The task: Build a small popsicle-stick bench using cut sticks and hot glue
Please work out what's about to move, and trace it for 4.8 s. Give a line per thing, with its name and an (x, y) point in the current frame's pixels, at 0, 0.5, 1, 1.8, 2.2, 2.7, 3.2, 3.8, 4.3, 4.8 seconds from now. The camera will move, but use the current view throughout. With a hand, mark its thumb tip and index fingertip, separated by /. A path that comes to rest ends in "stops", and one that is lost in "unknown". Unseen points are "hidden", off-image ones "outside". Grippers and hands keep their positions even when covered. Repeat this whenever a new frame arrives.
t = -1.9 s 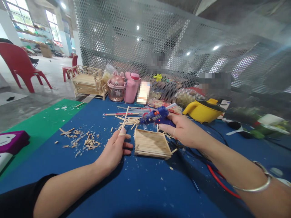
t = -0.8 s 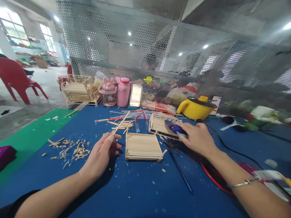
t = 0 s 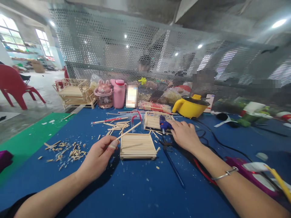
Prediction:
blue hot glue gun: (165, 124) (170, 126) stops
thin wooden rail stick: (128, 131) (144, 132) (141, 131) (137, 128) stops
left hand: (118, 141)/(120, 145) (130, 132)/(132, 133) (128, 132)/(132, 130) (124, 132)/(123, 125) (124, 132)/(126, 126) (124, 132)/(127, 127) (124, 132)/(126, 126) (118, 123)/(120, 125) (123, 128)/(122, 127) (123, 128)/(124, 127)
right hand: (173, 129)/(169, 121) (160, 130)/(155, 128) (156, 133)/(152, 132) (149, 129)/(147, 129) (149, 129)/(147, 129) (149, 129)/(146, 129) (155, 134)/(151, 124) (150, 130)/(148, 130) (153, 133)/(150, 130) (152, 133)/(150, 126)

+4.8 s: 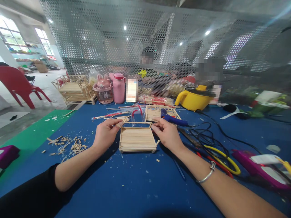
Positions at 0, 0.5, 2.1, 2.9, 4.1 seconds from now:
left hand: (122, 122)/(123, 121) (121, 123)/(123, 122) (124, 122)/(124, 121) (123, 126)/(124, 122) (115, 114)/(116, 117)

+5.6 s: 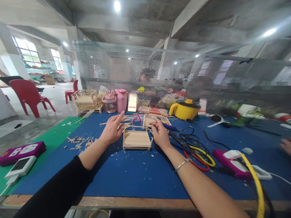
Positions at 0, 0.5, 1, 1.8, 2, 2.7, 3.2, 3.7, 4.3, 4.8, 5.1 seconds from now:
thin wooden rail stick: (137, 127) (137, 126) (137, 127) (136, 126) (134, 127) (127, 135) (127, 136) (127, 136) (127, 136) (128, 132) (128, 132)
left hand: (122, 124)/(124, 111) (123, 130)/(127, 115) (123, 130)/(128, 116) (121, 134)/(125, 123) (122, 136)/(124, 124) (124, 155)/(123, 133) (128, 127)/(127, 125) (118, 121)/(117, 118) (123, 157)/(123, 154) (117, 145)/(119, 140) (120, 142)/(120, 143)
right hand: (153, 126)/(152, 117) (153, 128)/(148, 118) (153, 129)/(147, 119) (156, 149)/(160, 149) (149, 148)/(152, 150) (146, 136)/(141, 135) (147, 139)/(144, 135) (147, 139)/(144, 135) (145, 138)/(145, 135) (149, 143)/(150, 142) (148, 142)/(149, 142)

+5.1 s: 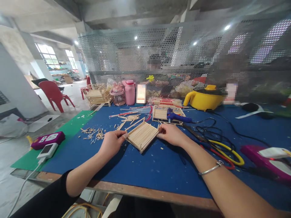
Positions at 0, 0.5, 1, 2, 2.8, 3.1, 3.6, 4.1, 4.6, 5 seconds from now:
thin wooden rail stick: (135, 124) (135, 124) (134, 126) (137, 131) (137, 131) (137, 132) (137, 131) (139, 136) (136, 137) (136, 138)
left hand: (127, 134)/(128, 135) (128, 135)/(127, 135) (130, 142)/(131, 141) (135, 133)/(139, 129) unknown
right hand: (158, 135)/(159, 135) (158, 135)/(159, 134) (155, 131)/(154, 130) (157, 132)/(154, 127) (157, 132)/(153, 127) (158, 132)/(153, 127) (155, 132)/(158, 139) (164, 126)/(158, 122) (146, 147)/(146, 146) (147, 146)/(147, 147)

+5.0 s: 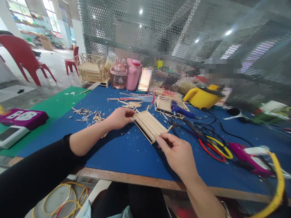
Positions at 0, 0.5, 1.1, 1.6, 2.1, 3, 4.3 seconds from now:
blue hot glue gun: (181, 111) (181, 111) (181, 111) (177, 109) (179, 107) (209, 158) (188, 160)
partly built stick bench: (151, 125) (150, 124) (159, 127) (160, 128) (153, 124) (150, 123) (150, 123)
thin wooden rail stick: (143, 127) (143, 125) hidden hidden (149, 123) (146, 123) (146, 122)
left hand: (135, 120)/(138, 116) (135, 121)/(136, 118) (146, 131)/(162, 122) (145, 134)/(162, 128) (138, 114)/(143, 105) (147, 143)/(157, 139) (144, 137)/(150, 132)
right hand: (157, 137)/(155, 138) (157, 139)/(156, 139) (191, 113)/(186, 109) (179, 115)/(177, 107) (177, 112)/(177, 106) (211, 170)/(203, 168) (189, 168)/(185, 150)

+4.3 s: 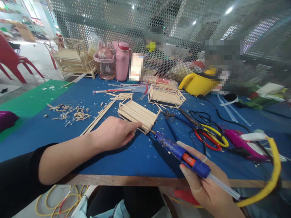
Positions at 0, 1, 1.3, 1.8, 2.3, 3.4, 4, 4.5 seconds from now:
blue hot glue gun: (181, 154) (191, 138) (184, 144) (190, 136) (187, 99) (176, 109) (203, 85) (173, 90)
partly built stick bench: (139, 115) (139, 115) (139, 116) (139, 115) (141, 115) (142, 115) (146, 116) (146, 115)
thin wooden rail stick: (135, 114) (135, 114) (135, 115) (135, 115) (136, 114) (140, 111) stops
left hand: (132, 131)/(140, 125) (132, 131)/(141, 125) (132, 131)/(141, 124) (132, 131)/(141, 125) (137, 124)/(141, 123) (139, 121)/(143, 119) (137, 121)/(143, 121) (135, 121)/(143, 121)
right hand: (181, 163)/(177, 143) (190, 149)/(184, 151) (188, 156)/(178, 145) (191, 148)/(189, 158) (193, 105)/(182, 105) (185, 111)/(177, 114) (202, 92)/(199, 94) (175, 93)/(173, 86)

